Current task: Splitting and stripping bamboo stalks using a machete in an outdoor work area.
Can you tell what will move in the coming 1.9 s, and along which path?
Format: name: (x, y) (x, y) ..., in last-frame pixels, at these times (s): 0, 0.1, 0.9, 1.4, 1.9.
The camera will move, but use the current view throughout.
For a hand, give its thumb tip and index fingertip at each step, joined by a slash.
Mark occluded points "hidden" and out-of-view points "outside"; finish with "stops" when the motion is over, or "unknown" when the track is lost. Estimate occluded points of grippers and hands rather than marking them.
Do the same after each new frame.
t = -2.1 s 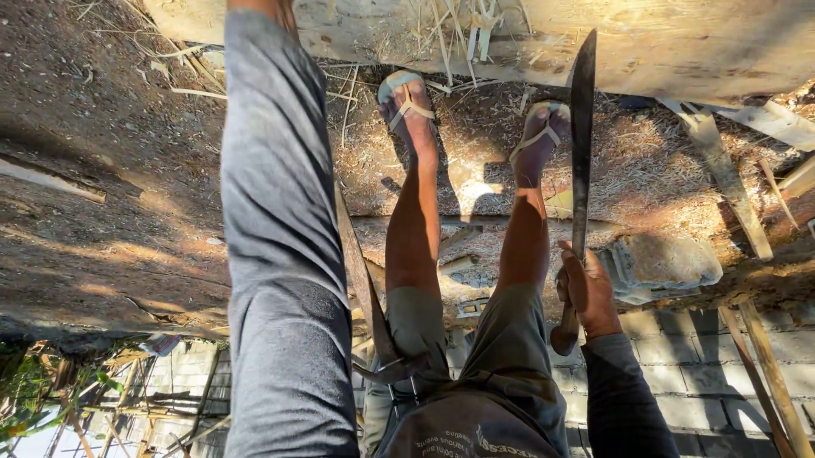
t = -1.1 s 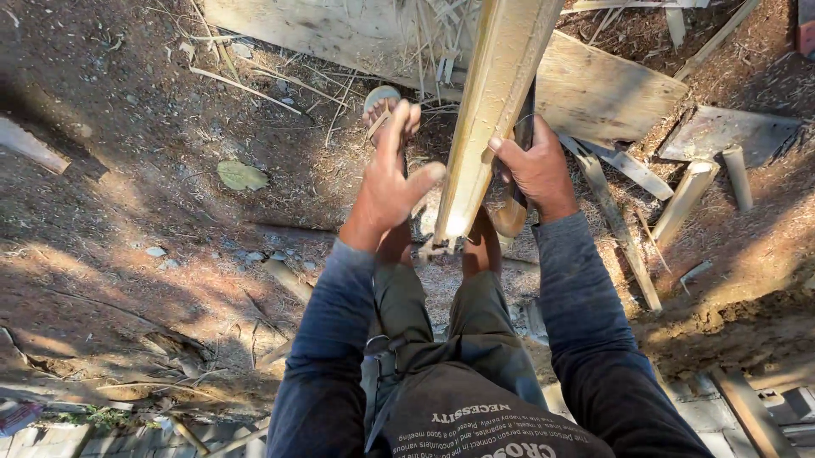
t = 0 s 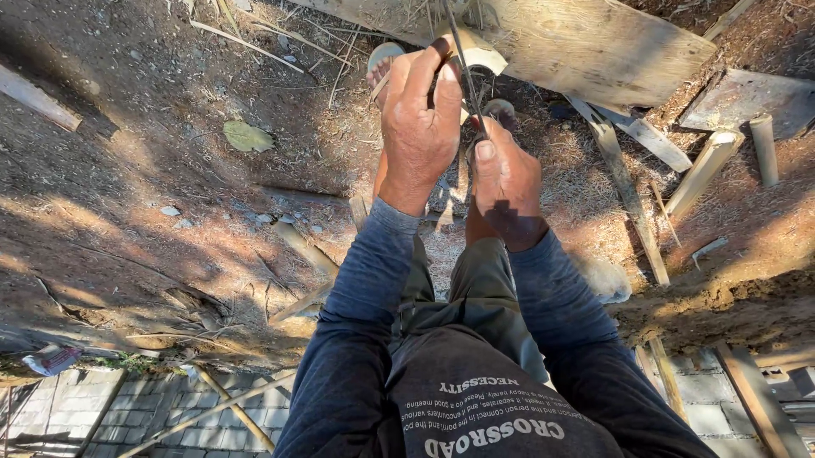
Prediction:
machete with wooden handle: (463, 70) (471, 67) (457, 75) (479, 72) (484, 59)
long pale bamboo section: (474, 53) (482, 46) (470, 56) (488, 37) (498, 26)
left hand: (452, 71)/(445, 52) (457, 70)/(450, 46) (446, 74)/(448, 44) (464, 55)/(462, 29) (472, 41)/(462, 24)
right hand: (483, 144)/(477, 116) (487, 140)/(482, 110) (491, 143)/(488, 118) (490, 134)/(486, 107) (489, 129)/(497, 97)

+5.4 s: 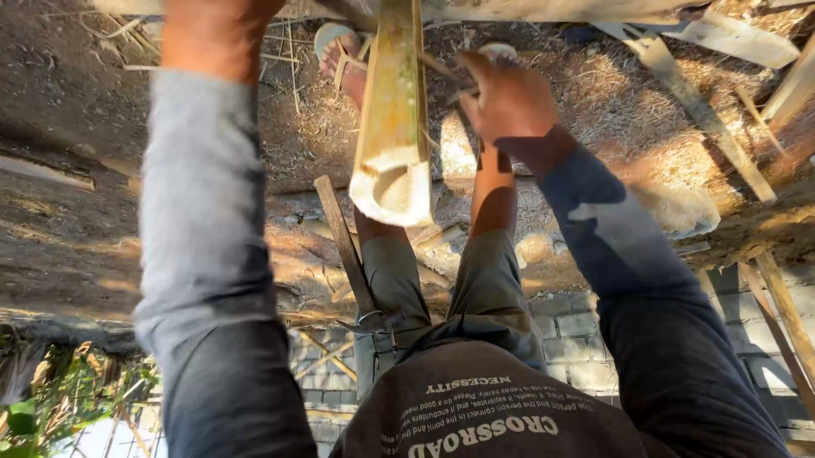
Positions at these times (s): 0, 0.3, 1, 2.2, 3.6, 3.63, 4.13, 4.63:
machete with wooden handle: (363, 22) (359, 27) (419, 59) (474, 84) (356, 157) (355, 155) (368, 152) (362, 143)
long pale bamboo section: (395, 108) (380, 140) (326, 110) (266, 114) (352, 111) (354, 109) (322, 140) (357, 102)
right hand: (453, 108)/(452, 67) (447, 88)/(451, 56) (440, 111)/(445, 70) (498, 192)/(504, 168) (382, 216)/(391, 203) (382, 215)/(392, 202) (391, 208)/(400, 199) (383, 206)/(400, 192)

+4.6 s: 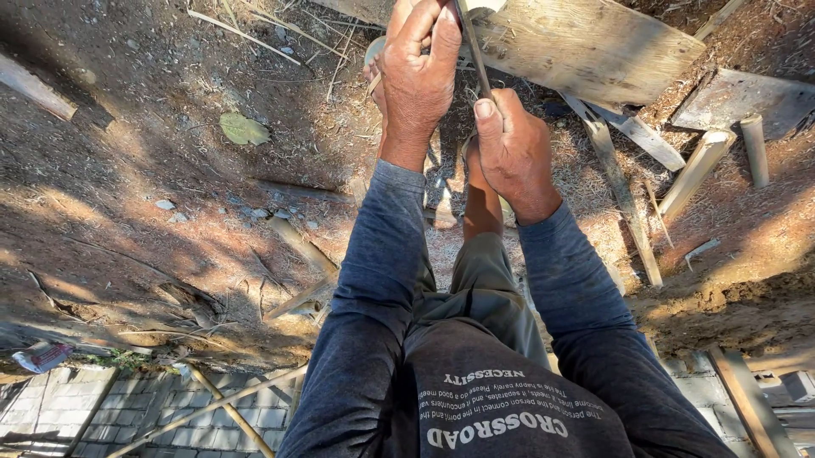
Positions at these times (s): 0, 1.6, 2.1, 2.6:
machete with wooden handle: (472, 46) (487, 7) (457, 23) (505, 22)
long pale bamboo section: (481, 6) outside outside outside
right hand: (479, 103)/(480, 109) (507, 93)/(496, 119) (508, 110)/(501, 106) (513, 86)/(506, 75)

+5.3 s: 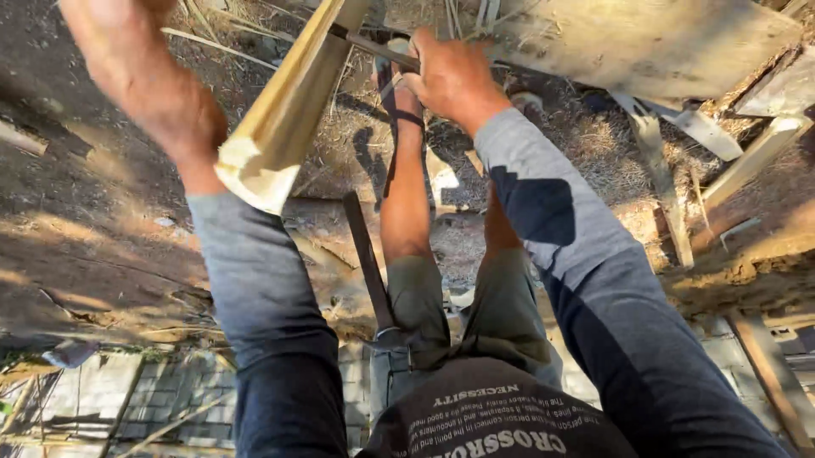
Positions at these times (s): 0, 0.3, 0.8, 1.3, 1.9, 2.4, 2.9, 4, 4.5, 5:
machete with wooden handle: (363, 45) (368, 34) (287, 67) (562, 31) (404, 156) (368, 179) (353, 171) (254, 141) (253, 184) (307, 172)
long pale bamboo section: (290, 102) (216, 69) (144, 94) (171, 132) (282, 113) (293, 120) (264, 152) (257, 75) (224, 157) (286, 122)
left hand: (199, 8)/outside (164, 114)/(67, 81) (53, 109)/(39, 103) (114, 159)/(59, 148) (285, 125)/(262, 104) (303, 115)/(280, 107) (269, 141)/(277, 121) (236, 92)/(253, 82) (192, 170)/(211, 154) (293, 133)/(237, 89)
right hand: (410, 76)/(424, 49) (387, 80)/(390, 27) (270, 134)/(283, 126) (517, 129)/(522, 123) (454, 259)/(464, 233) (397, 243)/(415, 225) (391, 244)/(412, 235) (384, 258)/(391, 235) (372, 264)/(385, 250) (387, 241)/(399, 223)

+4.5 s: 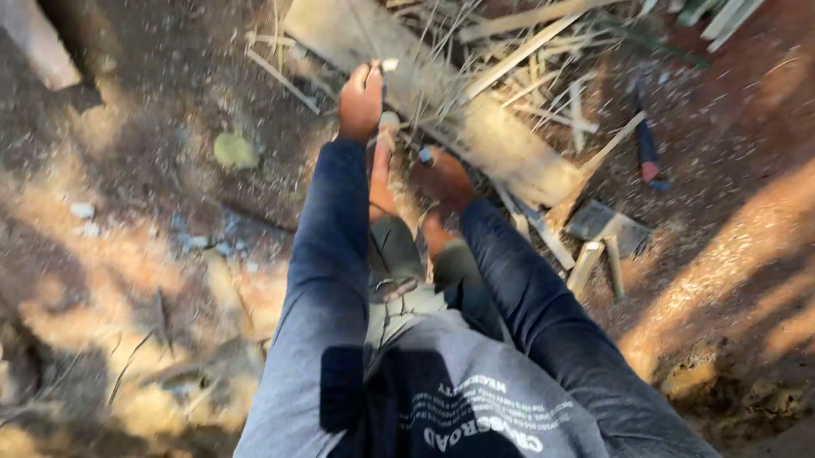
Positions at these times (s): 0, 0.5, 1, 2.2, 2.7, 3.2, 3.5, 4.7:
machete with wooden handle: (388, 89) (393, 116) (409, 100) (421, 130) (411, 118) (427, 139) (436, 147) (464, 148)
long pale bamboo section: (386, 71) (387, 99) (404, 80) (407, 99) (411, 89) (398, 131) (409, 121) (422, 139)
left hand: (374, 66)/(374, 72) (387, 105)/(376, 74) (400, 92)/(395, 76) (395, 92)/(384, 69) unknown
right hand: (414, 166)/(419, 168) (417, 171)/(423, 169) (421, 148)/(434, 151) (436, 163)/(443, 159) (444, 156)/(450, 152) (434, 159)/(440, 156) (431, 159)/(438, 161) (442, 207)/(449, 210)

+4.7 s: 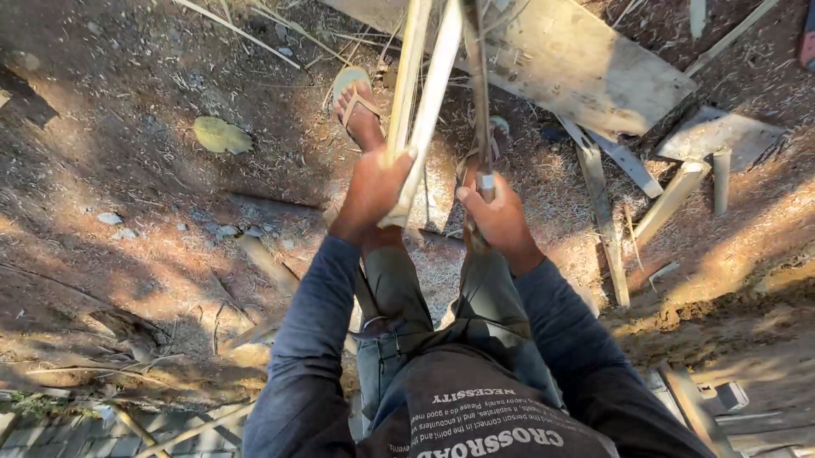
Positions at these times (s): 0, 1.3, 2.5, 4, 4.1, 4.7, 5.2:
machete with wooden handle: (479, 83) (480, 72) (381, 7) (410, 15) (406, 23) (364, 48) (434, 40)
long pale bamboo section: (407, 83) (440, 99) outside outside stops
narrow bamboo strip: (436, 89) (593, 45) stops
left hand: (409, 147)/(406, 157) (428, 205)/(431, 194) (286, 6)/outside outside outside outside outside
right hand: (459, 191)/(470, 189) (451, 145)/(451, 131) (411, 74)/(424, 76) (431, 72)/(440, 69) (429, 80)/(443, 80) (438, 90)/(450, 89) (457, 98)/(465, 95)

